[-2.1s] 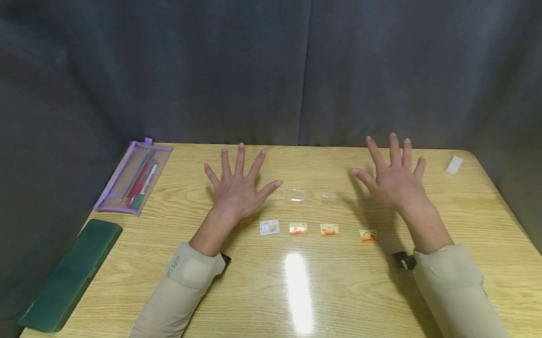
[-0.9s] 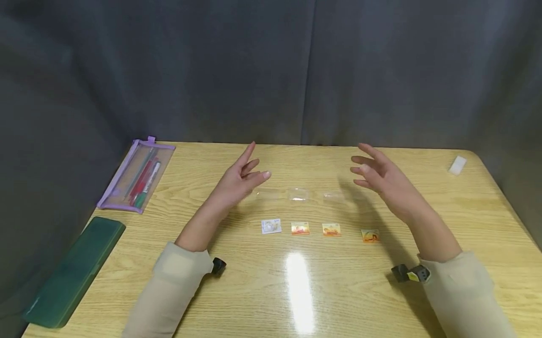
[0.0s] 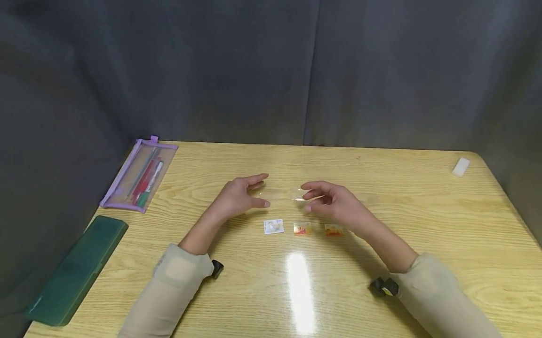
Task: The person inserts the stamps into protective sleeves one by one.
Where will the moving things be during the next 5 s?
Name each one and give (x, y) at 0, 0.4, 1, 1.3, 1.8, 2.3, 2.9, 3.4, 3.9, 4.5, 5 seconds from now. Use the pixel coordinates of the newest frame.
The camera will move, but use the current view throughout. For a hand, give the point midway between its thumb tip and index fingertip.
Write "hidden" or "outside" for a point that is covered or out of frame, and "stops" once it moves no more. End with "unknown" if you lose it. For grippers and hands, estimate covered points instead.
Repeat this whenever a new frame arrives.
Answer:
white postage stamp: (274, 226) (274, 226) (274, 226) (274, 226) (273, 226) (277, 215) (310, 183) (322, 179) stops
clear plastic stamp sleeve: (271, 194) (271, 194) (271, 194) (271, 194) (272, 194) (274, 194) (278, 185) (289, 180) (294, 183) stops
left hand: (270, 187) (271, 189) (270, 191) (269, 193) (269, 195) (267, 197) (278, 183) (287, 181) (291, 183) stops
right hand: (303, 197) (287, 208) (278, 218) (276, 221) (277, 223) (282, 215) (314, 187) (326, 179) stops

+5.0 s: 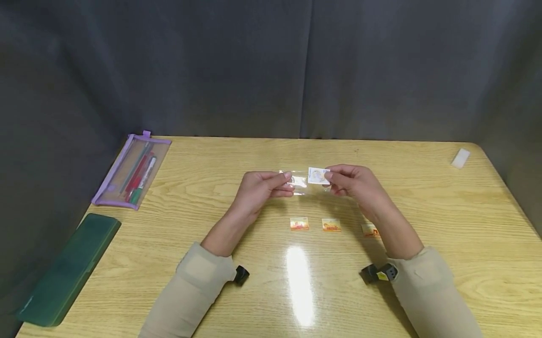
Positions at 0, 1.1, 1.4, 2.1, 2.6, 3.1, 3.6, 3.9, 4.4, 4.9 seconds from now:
white postage stamp: (318, 176) (318, 174) (318, 174) (318, 174) (318, 174) (315, 181) (314, 185) stops
clear plastic stamp sleeve: (294, 179) (294, 180) (292, 178) (294, 177) (293, 179) (292, 180) (295, 183) (297, 184) (299, 185) (305, 187)
right hand: (322, 174) (322, 174) (322, 174) (322, 175) (321, 176) (320, 181) (320, 184) (319, 185) stops

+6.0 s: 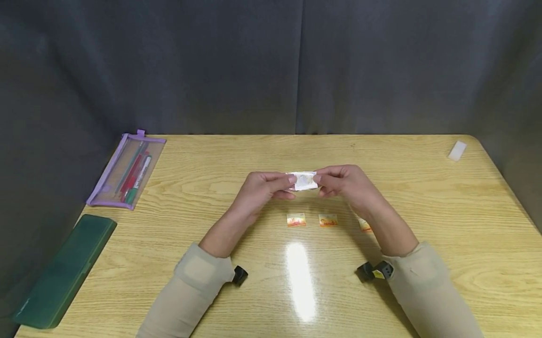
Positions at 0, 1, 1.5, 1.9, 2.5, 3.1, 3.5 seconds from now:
white postage stamp: (305, 181) (305, 180) (303, 180) (304, 179) (298, 179) (276, 172) (268, 175)
clear plastic stamp sleeve: (302, 181) (303, 180) (302, 180) (303, 179) (297, 179) (276, 172) (268, 175)
left hand: (295, 179) (293, 178) (292, 178) (293, 177) (286, 177) (267, 170) (259, 173)
right hand: (313, 178) (312, 178) (312, 177) (310, 175) (307, 175) (287, 170) (279, 172)

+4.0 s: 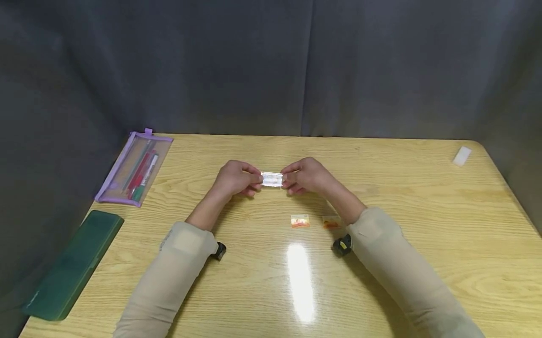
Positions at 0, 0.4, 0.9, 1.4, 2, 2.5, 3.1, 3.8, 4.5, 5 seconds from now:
orange and yellow postage stamp: (300, 222) (300, 222) (300, 222) (300, 222) (300, 222) (300, 222) (300, 222) (300, 222) (301, 213) (311, 196)
left hand: (264, 178) (261, 180) (259, 166) (285, 162) (294, 172) (297, 180) (293, 184) (292, 184) (292, 187) (300, 180)
right hand: (283, 176) (282, 176) (295, 172) (318, 172) (323, 192) (312, 203) (305, 210) (305, 219) (308, 211) (314, 199)

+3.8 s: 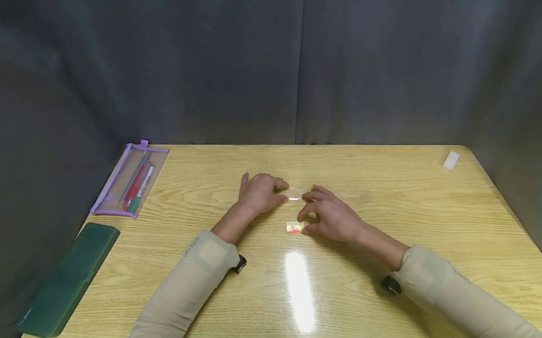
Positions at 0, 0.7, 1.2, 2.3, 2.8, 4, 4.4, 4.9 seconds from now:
orange and yellow postage stamp: (295, 228) (297, 219) (306, 202) (321, 181) (320, 184) stops
right hand: (301, 225) (303, 217) (309, 204) (324, 182) stops

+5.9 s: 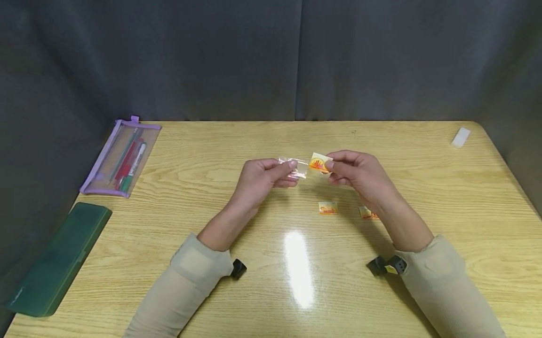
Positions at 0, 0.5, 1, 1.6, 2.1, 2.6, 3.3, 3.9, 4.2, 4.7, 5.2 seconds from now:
orange and yellow postage stamp: (320, 163) (319, 164) (319, 164) (314, 170) (315, 170) (316, 169) (313, 172) (315, 170) (317, 168) (314, 169) (310, 170)

